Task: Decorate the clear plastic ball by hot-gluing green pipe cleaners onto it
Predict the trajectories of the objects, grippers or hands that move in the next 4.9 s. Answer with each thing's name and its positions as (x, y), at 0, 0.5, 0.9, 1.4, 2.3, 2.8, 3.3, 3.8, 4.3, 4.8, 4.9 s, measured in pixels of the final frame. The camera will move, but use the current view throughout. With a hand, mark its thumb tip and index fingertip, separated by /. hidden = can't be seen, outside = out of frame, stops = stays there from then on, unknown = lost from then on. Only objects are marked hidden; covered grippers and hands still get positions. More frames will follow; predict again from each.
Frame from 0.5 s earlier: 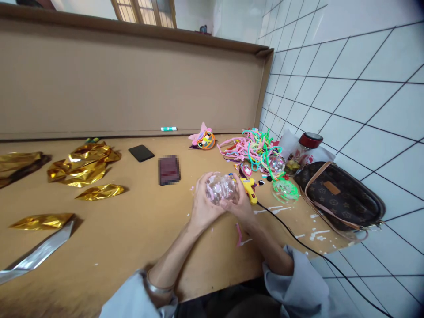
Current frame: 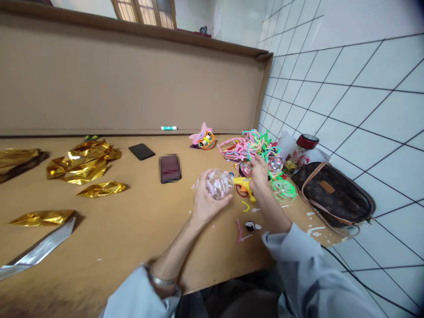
clear plastic ball with pink residue: (219, 184) (217, 182) (216, 182) (214, 181) (220, 187) (221, 189) (229, 193) (224, 191) (215, 186) (222, 190) (222, 190)
long green pipe cleaner: hidden hidden (268, 139) (283, 158) (278, 149) (277, 145) (217, 218) (301, 200) (299, 162) (294, 201) (295, 206)
left hand: (228, 195)/(212, 171) (226, 193)/(210, 169) (225, 192)/(209, 169) (224, 191)/(207, 168) (227, 200)/(218, 173) (227, 201)/(220, 175) (232, 206)/(226, 177) (233, 207)/(221, 176) (225, 197)/(209, 173) (230, 204)/(219, 174) (230, 205)/(219, 174)

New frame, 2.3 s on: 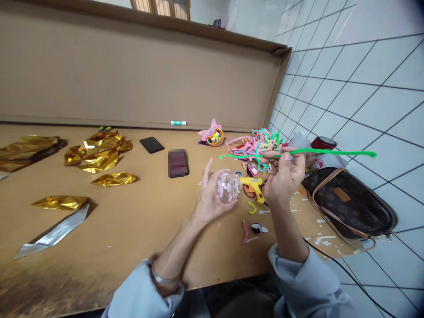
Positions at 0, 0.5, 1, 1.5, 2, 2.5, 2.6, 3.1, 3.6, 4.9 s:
clear plastic ball with pink residue: (229, 186) (230, 189) (238, 193) (233, 191) (223, 185) (230, 189) (230, 189) (236, 197) (234, 195) (228, 188)
long green pipe cleaner: (295, 152) (296, 147) (225, 218) (317, 208) (316, 168) (308, 208) (309, 213) (288, 223) (280, 225) (297, 224)
left hand: (234, 200)/(227, 172) (234, 201)/(230, 174) (240, 207)/(236, 177) (241, 208)/(231, 175) (233, 197)/(218, 171) (237, 205)/(228, 173) (238, 205)/(228, 173) (240, 214)/(239, 178) (238, 211)/(238, 178) (238, 206)/(224, 173)
right hand: (287, 152)/(284, 152) (286, 147)/(283, 148) (246, 167)/(242, 159) (260, 154)/(250, 156) (251, 162)/(249, 163) (250, 166)/(246, 163) (250, 167)/(245, 163) (246, 172)/(242, 168) (243, 177)/(239, 177) (250, 170)/(255, 171)

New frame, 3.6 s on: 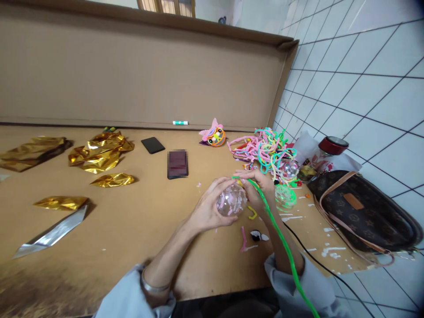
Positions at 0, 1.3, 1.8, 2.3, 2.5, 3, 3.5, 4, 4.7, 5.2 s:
clear plastic ball with pink residue: (231, 200) (225, 193) (226, 193) (228, 197) (229, 199) (230, 206) (230, 208) (233, 215) (232, 216) (230, 213)
long green pipe cleaner: (281, 236) (300, 236) (309, 230) (328, 217) (335, 229) (338, 226) (317, 231) (296, 235) (297, 235) (287, 204)
left hand: (236, 217)/(236, 181) (235, 212)/(222, 175) (235, 208)/(226, 177) (236, 215)/(230, 180) (236, 221)/(231, 182) (234, 232)/(237, 189) (233, 233)/(237, 192) (234, 245)/(242, 198) (232, 246)/(242, 197) (229, 244)/(239, 192)
right hand: (241, 181)/(237, 180) (249, 173)/(254, 175) (257, 180)/(264, 178) (257, 183)/(258, 184) (256, 183)/(256, 184) (251, 185)/(254, 185) unknown

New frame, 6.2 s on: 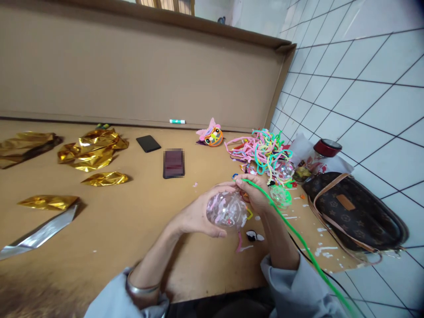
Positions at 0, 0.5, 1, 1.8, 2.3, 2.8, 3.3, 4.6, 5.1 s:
clear plastic ball with pink residue: (227, 209) (227, 199) (226, 195) (228, 200) (226, 198) (227, 199) (225, 197) (210, 182) (204, 178)
long green pipe cleaner: (295, 232) (296, 231) (271, 239) (269, 240) (269, 239) (268, 240) (268, 238) (289, 238) (228, 255)
left hand: (229, 239)/(238, 194) (233, 218)/(233, 184) (234, 208)/(226, 180) (235, 211)/(230, 182) (234, 209)/(228, 180) (235, 209)/(229, 181) (234, 207)/(227, 180) (220, 195)/(208, 168) (214, 188)/(199, 164)
right hand: (235, 180)/(235, 183) (238, 178)/(237, 179) (239, 175)/(236, 174) (235, 177)/(235, 168) (233, 180)/(232, 185) (248, 237)/(255, 231) (244, 203)/(243, 191) (234, 180)/(236, 183) (219, 197)/(216, 199)

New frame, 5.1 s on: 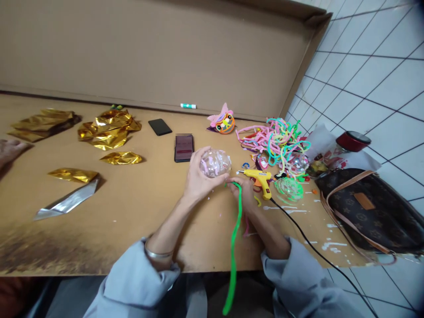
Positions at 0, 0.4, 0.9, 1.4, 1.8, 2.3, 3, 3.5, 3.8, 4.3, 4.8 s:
clear plastic ball with pink residue: (215, 163) (216, 164) (215, 163) (214, 162) (214, 162) (218, 167) (235, 182) (235, 183) (234, 183) stops
long green pipe cleaner: (234, 238) (209, 188) (196, 176) (185, 223) (185, 223) (223, 163) (271, 225) (266, 226) (263, 225) (255, 227) (255, 227)
left hand: (225, 175)/(211, 150) (226, 175)/(212, 150) (225, 174)/(211, 149) (224, 172)/(209, 148) (224, 172)/(210, 149) (229, 176)/(215, 153) (241, 192)/(237, 165) (241, 192)/(239, 166) (240, 191)/(238, 165) (241, 193)/(239, 166) (238, 193)/(239, 168)
right hand: (228, 184)/(225, 186) (231, 190)/(227, 191) (232, 187)/(229, 189) (231, 188)/(227, 191) (230, 190)/(226, 193) (239, 181)/(236, 184) (249, 168)/(249, 168) (247, 173)/(242, 169) (247, 175)/(240, 172) (242, 178)/(234, 172) (242, 179)/(232, 171)

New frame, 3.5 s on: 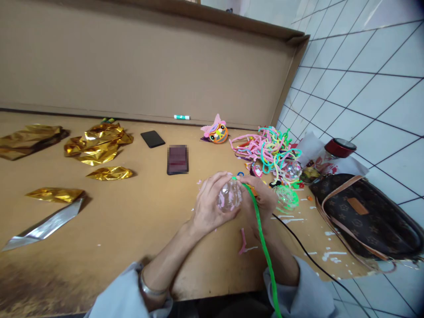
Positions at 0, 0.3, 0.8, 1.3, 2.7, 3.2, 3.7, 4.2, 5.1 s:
long green pipe cleaner: (262, 240) (259, 240) (251, 243) (251, 243) (252, 241) (239, 239) (243, 244) stops
right hand: (241, 184)/(236, 181) (240, 186)/(233, 184) (235, 191)/(227, 185) (236, 192)/(225, 184) (235, 197)/(225, 194) (237, 197)/(223, 194) (238, 191)/(235, 181) (237, 191)/(232, 188) (237, 191)/(234, 185)

